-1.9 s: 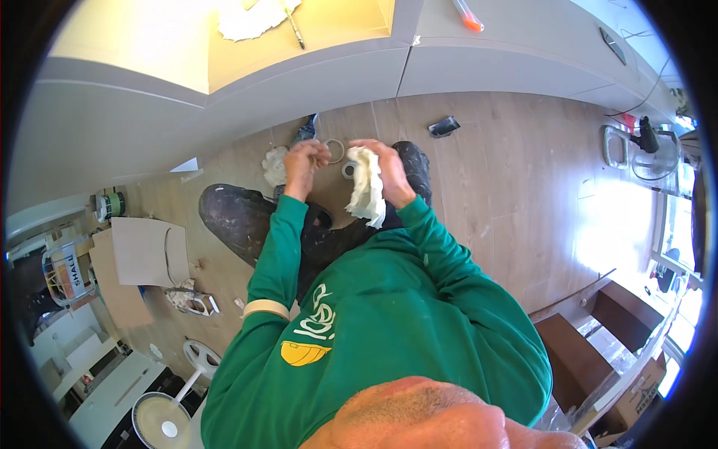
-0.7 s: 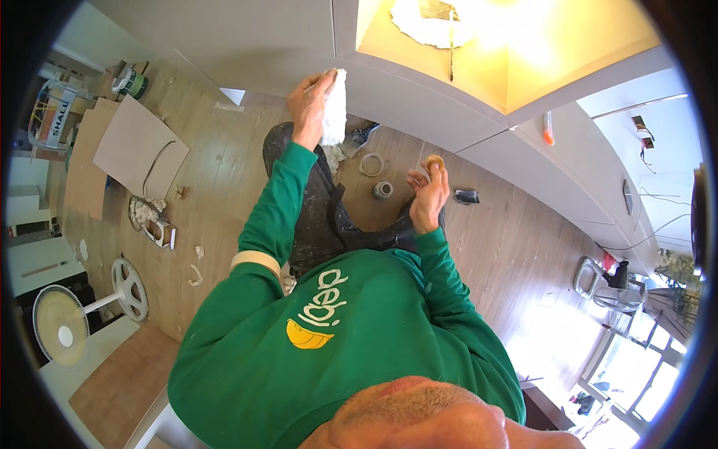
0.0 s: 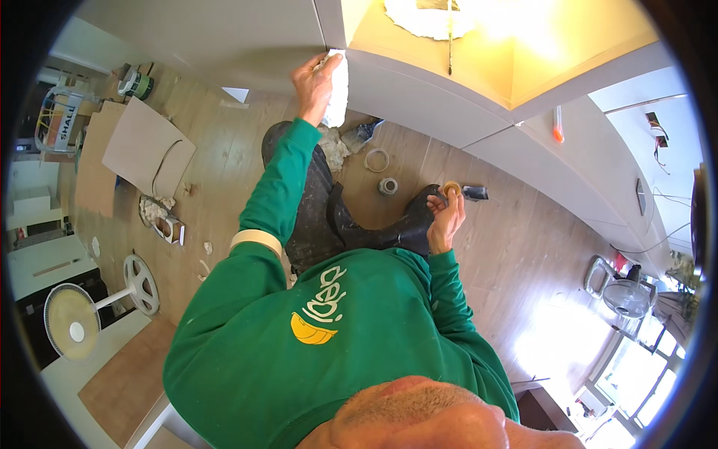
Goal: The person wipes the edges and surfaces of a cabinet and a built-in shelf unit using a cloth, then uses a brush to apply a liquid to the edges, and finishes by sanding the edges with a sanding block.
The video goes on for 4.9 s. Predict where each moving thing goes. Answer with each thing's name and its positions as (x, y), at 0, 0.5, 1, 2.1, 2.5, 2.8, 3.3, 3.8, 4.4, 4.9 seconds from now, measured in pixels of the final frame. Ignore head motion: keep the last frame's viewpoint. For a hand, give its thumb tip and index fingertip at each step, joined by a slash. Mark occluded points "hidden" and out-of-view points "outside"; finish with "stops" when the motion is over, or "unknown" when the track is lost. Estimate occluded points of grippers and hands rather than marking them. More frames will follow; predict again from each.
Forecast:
white cloth: (338, 90) (369, 96) (337, 88) (343, 81) (337, 77) (340, 66) (343, 67) (340, 57) outside outside
left hand: (339, 57)/(336, 58) (360, 60)/(357, 63) (335, 53)/(331, 54) (341, 46)/(337, 48) (337, 41)/(331, 42) (336, 27)/(328, 30) (343, 29)/(336, 32) (336, 21)/(329, 20) outside unknown

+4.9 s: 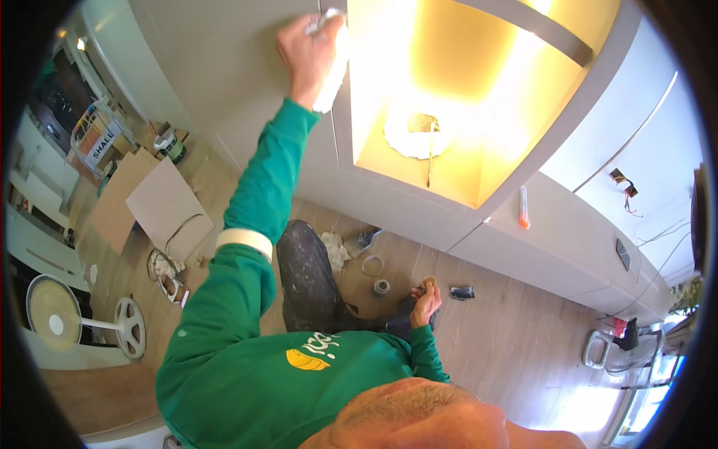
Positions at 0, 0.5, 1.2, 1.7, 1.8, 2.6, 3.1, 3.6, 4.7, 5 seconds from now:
white cloth: (335, 64) (335, 20) outside outside outside outside (332, 159) (407, 245) (445, 251) (451, 239)
small round tan pad: (429, 282) (425, 279) (423, 272) (421, 272) (423, 270) (426, 280) (443, 239) (385, 254) hidden hidden
left hand: (340, 16)/(330, 23) outside unknown
right hand: (431, 282)/(426, 282) (428, 279)/(422, 279) (425, 273)/(419, 275) (423, 272)/(419, 272) (425, 270)/(421, 270) (428, 279)/(422, 279) (450, 242)/(434, 226) (386, 258)/(392, 244) (471, 232)/(469, 232) (481, 224)/(479, 227)

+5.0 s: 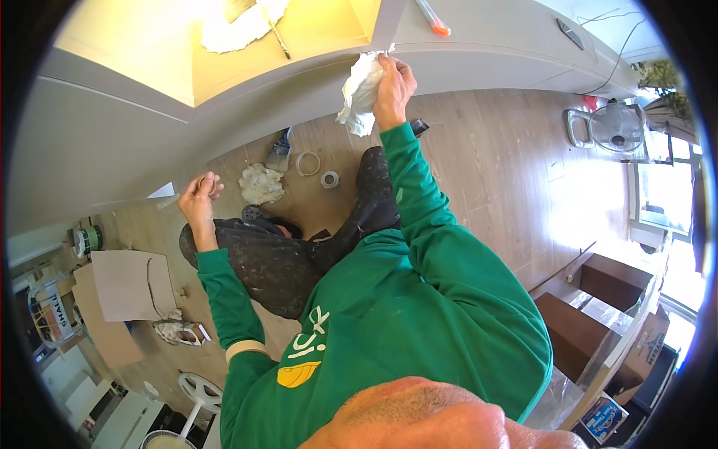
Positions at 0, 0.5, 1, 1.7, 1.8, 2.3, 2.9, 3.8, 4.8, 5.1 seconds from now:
white cloth: (360, 93) (369, 126) (297, 163) (350, 85) (348, 88) (332, 113) (277, 184) (247, 168) (232, 173) (191, 244)
thin paintbrush: (276, 33) (276, 33) (276, 33) (276, 33) (276, 33) (276, 33) (276, 33) (276, 33) (316, 138) (355, 151)
left hand: (209, 173)/(211, 174) (214, 175)/(216, 172) (297, 150)/(297, 141) (258, 159)/(253, 154) (254, 166)/(249, 163) (248, 166)/(247, 166) (272, 191)/(266, 187) (249, 173)/(245, 171) (242, 176)/(236, 178) (183, 254)/(181, 240)
right hand: (384, 56)/(385, 61) (386, 89)/(387, 92) (300, 122)/(294, 121) (381, 57)/(382, 57) (374, 59)/(375, 59) (344, 83)/(344, 82) (358, 71)/(383, 49) (316, 30)/(299, 20) (354, 137)/(351, 130) (370, 148)/(365, 147)

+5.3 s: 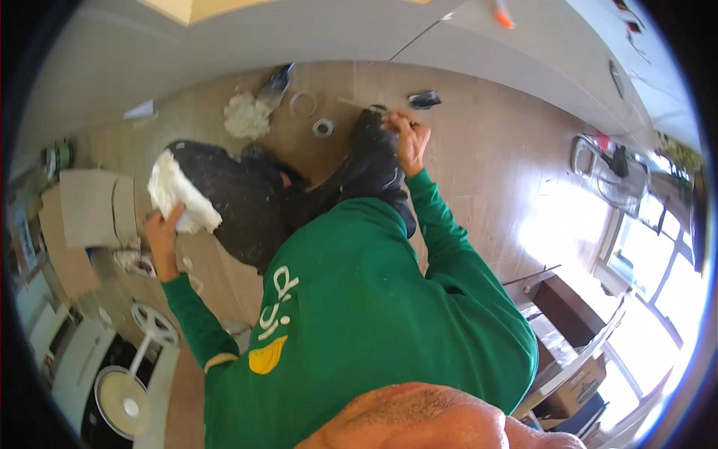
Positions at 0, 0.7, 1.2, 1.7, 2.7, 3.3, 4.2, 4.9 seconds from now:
white cloth: (181, 194) (206, 176) stops
thin paintbrush: (381, 113) (464, 45) (441, 65) (451, 69) (627, 102) (562, 68) (491, 89) (474, 43)
left hand: (179, 206)/(175, 213) (96, 154)/(106, 149) unknown
right hand: (398, 114)/(391, 111) (502, 67)/(479, 50) (490, 86)/(464, 70) (497, 90)/(474, 75) (640, 126)/(624, 78) (568, 87)/(546, 53) (507, 116)/(499, 95) (494, 70)/(481, 49)

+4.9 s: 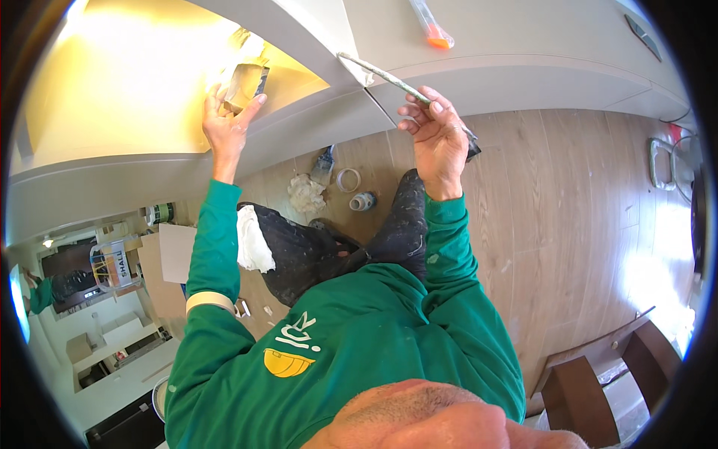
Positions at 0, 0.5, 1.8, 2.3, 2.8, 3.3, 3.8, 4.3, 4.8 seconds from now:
thin paintbrush: (406, 88) (411, 85) (260, 166) (261, 176) (237, 173) stops
left hand: (261, 96)/(220, 80) (276, 92)/(231, 79) (270, 232)/(251, 226) (267, 245)/(250, 235) (265, 245)/(246, 241) stops
right hand: (438, 106)/(419, 90) (448, 110)/(433, 93) (280, 167)/(268, 160) (277, 179)/(269, 170) (245, 180)/(234, 171) (243, 173)/(230, 166) stops

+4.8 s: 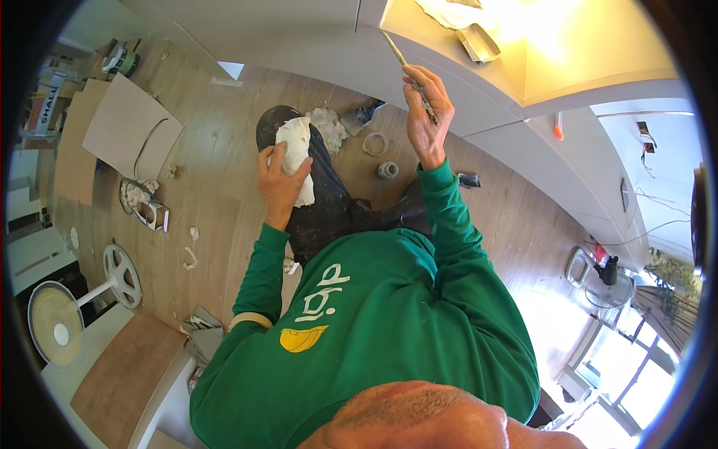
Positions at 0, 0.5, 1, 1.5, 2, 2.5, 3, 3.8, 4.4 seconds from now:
white cloth: (296, 158) (296, 158) (307, 119) (288, 129) (292, 133) (304, 133) (349, 84) (383, 77) (384, 74)
thin paintbrush: (412, 76) (412, 71) (414, 124) (397, 80) (399, 76) (407, 87) (451, 167) (447, 173) hidden
left hand: (308, 161)/(286, 143) (309, 152)/(280, 135) (303, 99)/(295, 73) (281, 110)/(274, 87) (282, 115)/(275, 94) (300, 107)/(291, 90) (344, 56)/(330, 45) (373, 38)/(372, 45) (367, 35)/(367, 41)
right hand: (410, 86)/(407, 70) (411, 80)/(410, 64) (413, 134)/(412, 118) (394, 86)/(396, 70) (396, 81)/(400, 66) (404, 94)/(409, 76) (452, 176)/(454, 163) (447, 182)/(448, 170) unknown

